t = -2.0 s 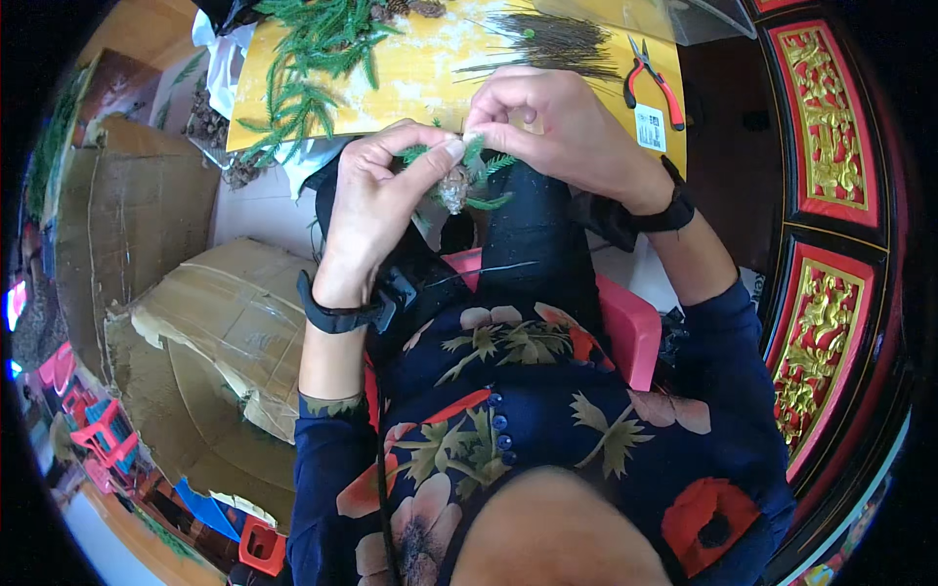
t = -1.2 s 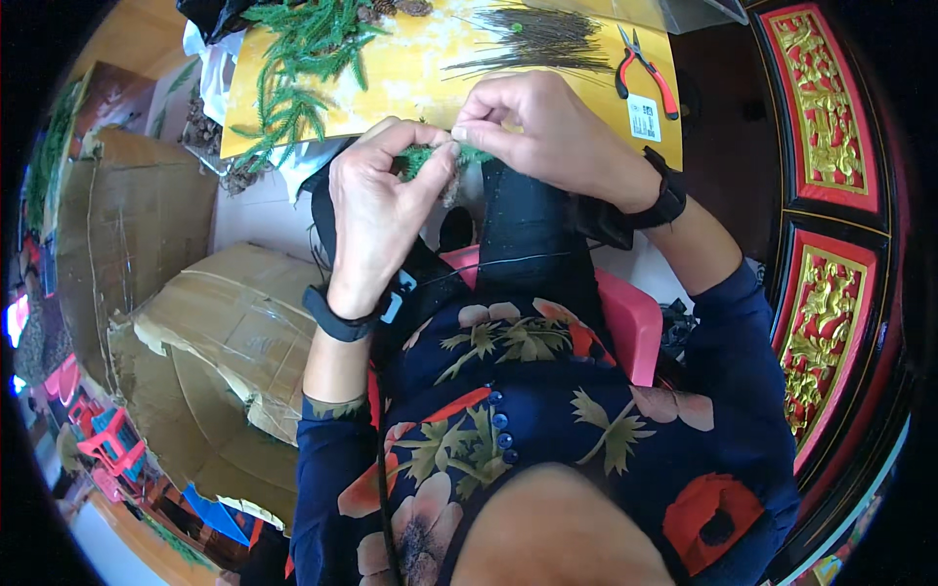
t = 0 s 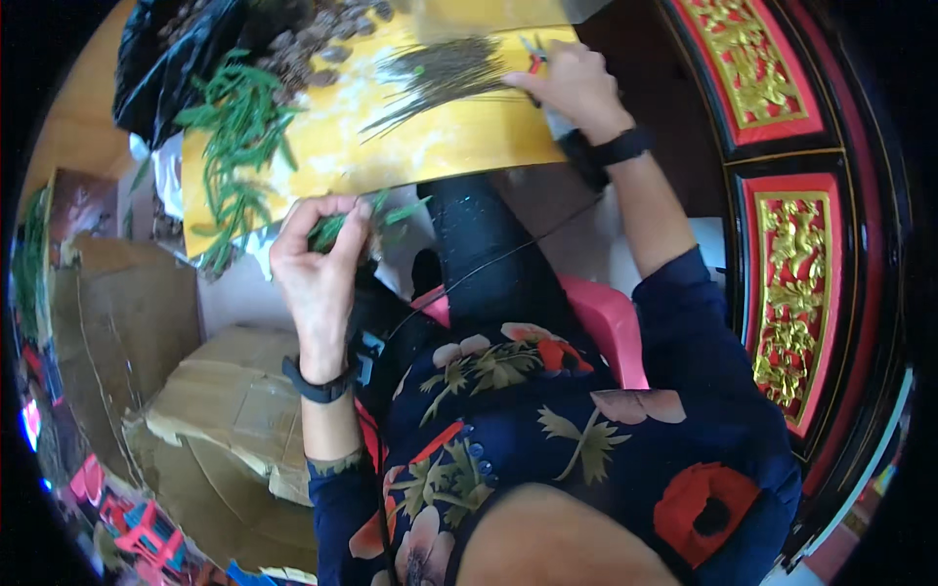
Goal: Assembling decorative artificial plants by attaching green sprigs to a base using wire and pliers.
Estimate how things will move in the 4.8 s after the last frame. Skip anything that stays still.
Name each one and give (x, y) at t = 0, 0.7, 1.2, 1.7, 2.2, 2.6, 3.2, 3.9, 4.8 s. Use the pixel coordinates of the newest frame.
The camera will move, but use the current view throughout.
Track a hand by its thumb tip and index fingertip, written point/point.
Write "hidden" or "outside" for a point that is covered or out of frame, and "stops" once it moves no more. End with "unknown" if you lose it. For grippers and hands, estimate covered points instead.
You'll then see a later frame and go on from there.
green sprig with pine cone attached: (363, 229) (373, 241) (384, 255) (381, 259) (379, 261) (348, 231) (343, 223) (337, 226) (331, 222)
red and black needle-nose pliers: (538, 60) (484, 78) (410, 176) (400, 171) (395, 172) (387, 160) (393, 171) (381, 186) (376, 187)
left hand: (358, 211)/(353, 213) (352, 208)/(346, 196) (359, 224)/(358, 209) (355, 224)/(358, 209) (351, 222)/(355, 204) (334, 202)/(331, 185) (332, 200)/(327, 188) (325, 200)/(319, 192) (309, 196)/(306, 183)
right hand: (512, 78)/(550, 62) (493, 97)/(497, 78) (441, 174)/(412, 134) (425, 171)/(404, 133) (420, 166)/(397, 139) (429, 170)/(408, 141) (438, 183)/(419, 148) (427, 198)/(419, 164) (421, 199)/(423, 173)

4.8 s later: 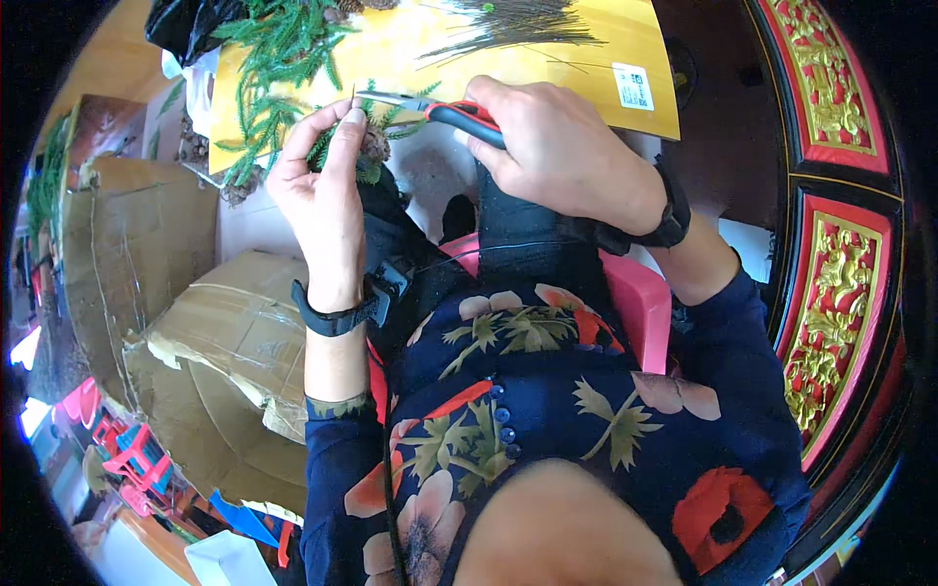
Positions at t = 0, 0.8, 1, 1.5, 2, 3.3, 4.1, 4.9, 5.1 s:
green sprig with pine cone attached: (372, 144) (381, 150) (376, 151) (369, 145) (365, 144) (385, 157) (385, 164) (374, 161) (374, 160)
red and black needle-nose pliers: (432, 108) (429, 102) (420, 95) (400, 85) (419, 89) (435, 115) (447, 103) (418, 106) (417, 103)
left hand: (352, 113)/(350, 99) (358, 110)/(358, 102) (355, 111)/(358, 104) (343, 111)/(349, 102) (346, 112)/(342, 96) (366, 119)/(369, 108) (368, 132)/(373, 120) (343, 125)/(355, 118) (326, 120)/(339, 108)
right hand: (476, 133)/(482, 107) (464, 129)/(466, 103) (473, 103)/(472, 82) (458, 84)/(438, 54) (473, 112)/(451, 71) (491, 154)/(441, 109) (511, 125)/(473, 106) (476, 130)/(448, 97) (472, 123)/(440, 88)

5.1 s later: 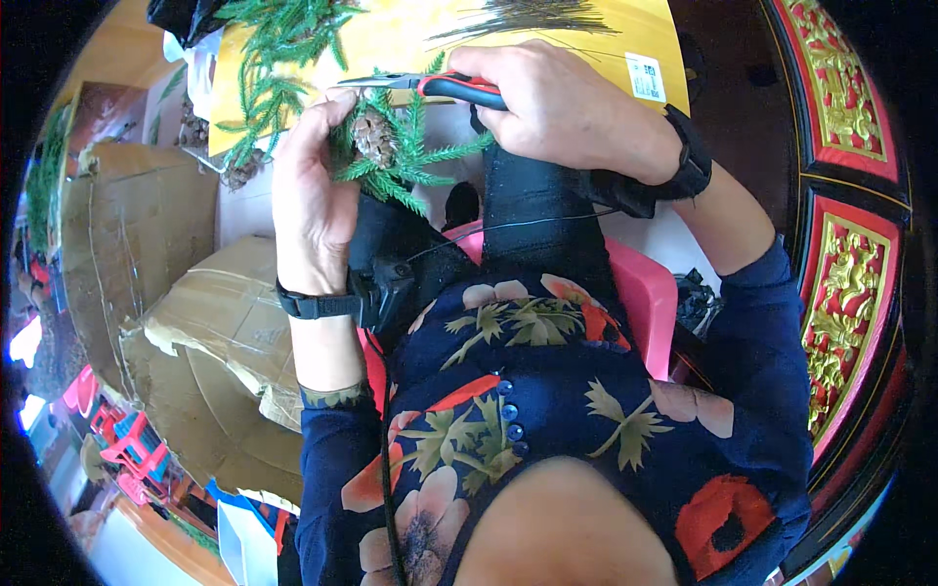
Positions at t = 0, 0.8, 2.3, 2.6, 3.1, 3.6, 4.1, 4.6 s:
green sprig with pine cone attached: (380, 141) (362, 121) outside outside hidden hidden hidden hidden
red and black needle-nose pliers: (425, 84) (415, 93) outside outside (628, 21) (618, 23) (631, 29) (631, 29)
left hand: (330, 99)/(344, 87) (332, 91)/(339, 92) (319, 96)/(289, 80) (372, 102)/(345, 75) (430, 112)/(418, 96) (573, 85)/(572, 59) (575, 92)/(556, 48) (560, 80)/(539, 39)
right hand: (481, 106)/(450, 69) (470, 129)/(457, 88) (532, 31)/(525, 8) outside (613, 35)/(636, 22) (601, 40)/(632, 21) (601, 75)/(597, 52) (595, 118)/(600, 84)

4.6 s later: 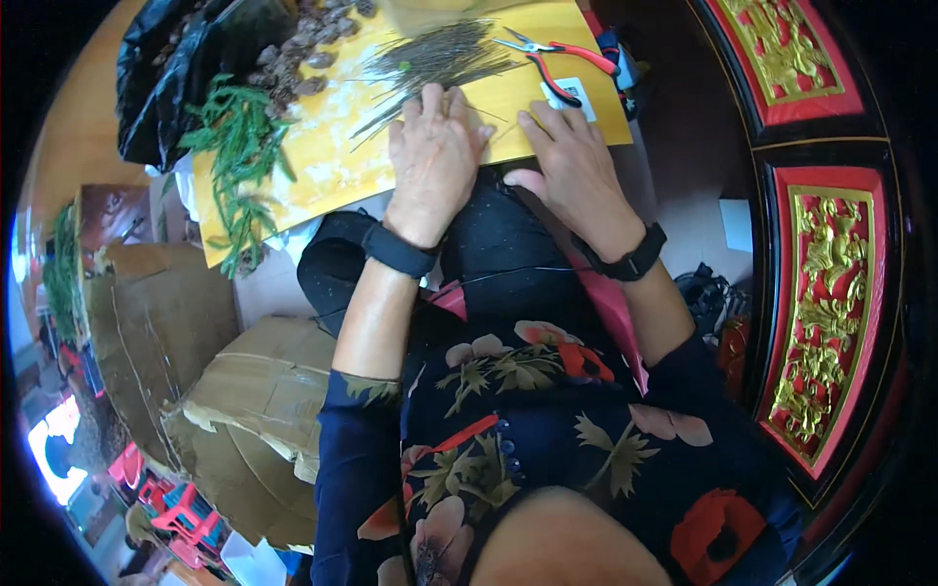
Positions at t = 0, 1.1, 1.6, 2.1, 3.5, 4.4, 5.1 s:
small brown pine cone: (311, 85) (311, 85) (308, 79) (339, 136) (308, 188) (315, 191) (325, 204)
thin piece of wire: hidden hidden (516, 119) (365, 134) hidden (336, 183) (305, 202)
left hand: (485, 133)/(454, 98) (309, 96)/(292, 77) (314, 91)/(300, 72) (355, 153)/(330, 133) (314, 194)/(304, 170) (320, 201)/(314, 174) (301, 206)/(316, 173)
right hand: (527, 160)/(523, 125) (531, 156)/(526, 148) (540, 132)/(540, 129) (394, 140)/(393, 136) unknown

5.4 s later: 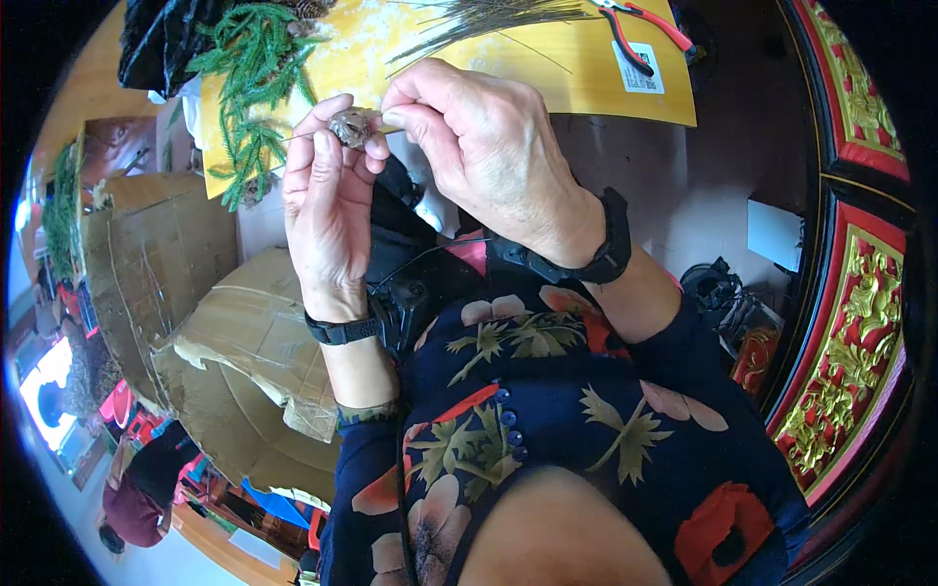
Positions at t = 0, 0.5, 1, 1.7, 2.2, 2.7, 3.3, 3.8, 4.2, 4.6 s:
small brown pine cone: (352, 127) (365, 127) (367, 139) (368, 173) (377, 159) (390, 172) (396, 142) (388, 155) (392, 154) (398, 157)
thin piece of wire: (369, 116) (378, 112) (380, 116) (383, 139) (371, 123) (386, 123) (404, 99) (403, 117) stops
left hand: (315, 137)/(340, 97) (340, 133)/(356, 101) (327, 140)/(355, 107) (330, 159)/(353, 142) (354, 149)/(351, 118) (379, 150)/(373, 118) (383, 124)/(403, 132) (380, 138)/(416, 148) (376, 137)/(416, 153) (406, 138)/(413, 149)
right hand: (410, 111)/(409, 105) (417, 109)/(414, 105) (409, 103)/(410, 93) (409, 111)/(405, 101) (390, 127)/(374, 119) (395, 137)/(387, 138) (416, 108)/(415, 104) (426, 116)/(408, 114) (429, 119)/(411, 111) (437, 118)/(430, 114)

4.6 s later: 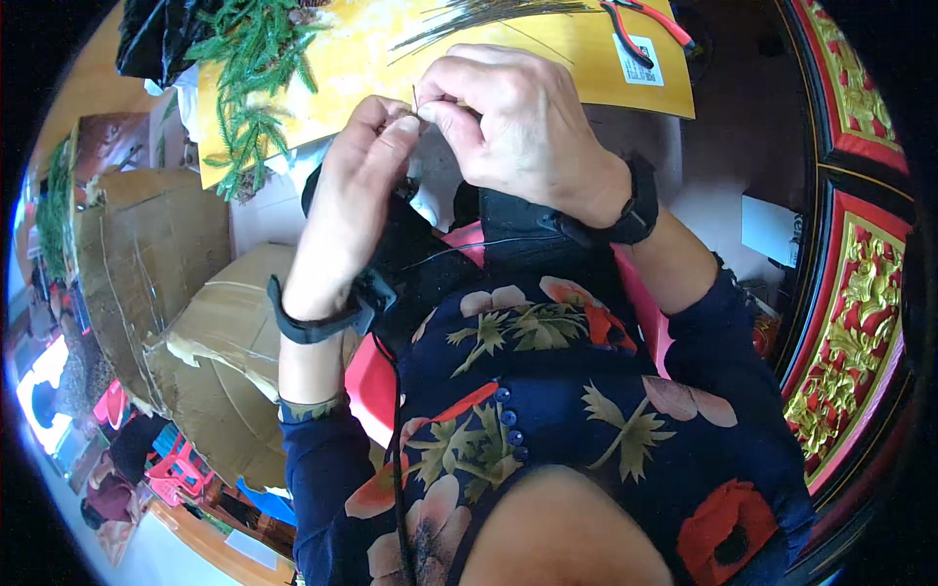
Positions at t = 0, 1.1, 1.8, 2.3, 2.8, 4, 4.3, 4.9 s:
small brown pine cone: (402, 141) (418, 150) (431, 110) (448, 119) (440, 136) (427, 143) (459, 111) (417, 129)
thin piece of wire: (415, 100) (420, 133) (446, 66) (461, 73) (442, 90) (427, 98) (457, 69) hidden
green artificial sprig: hidden (235, 145) (235, 145) (236, 119) (328, 89) (411, 78) (389, 70) (401, 87)
left hand: (411, 122)/(417, 134) (409, 139)/(427, 143) (370, 115)/(348, 108) (249, 128)/(230, 132) (285, 125)/(282, 112) (360, 98)/(352, 79) (353, 102)/(338, 89) (372, 105)/(366, 90)
right hand: (441, 103)/(435, 99) (442, 126)/(429, 117) (459, 89)/(447, 89) (475, 94)/(462, 97) (459, 103)/(446, 107) (443, 112)/(434, 109) (470, 90)/(464, 81) (427, 94)/(437, 88)

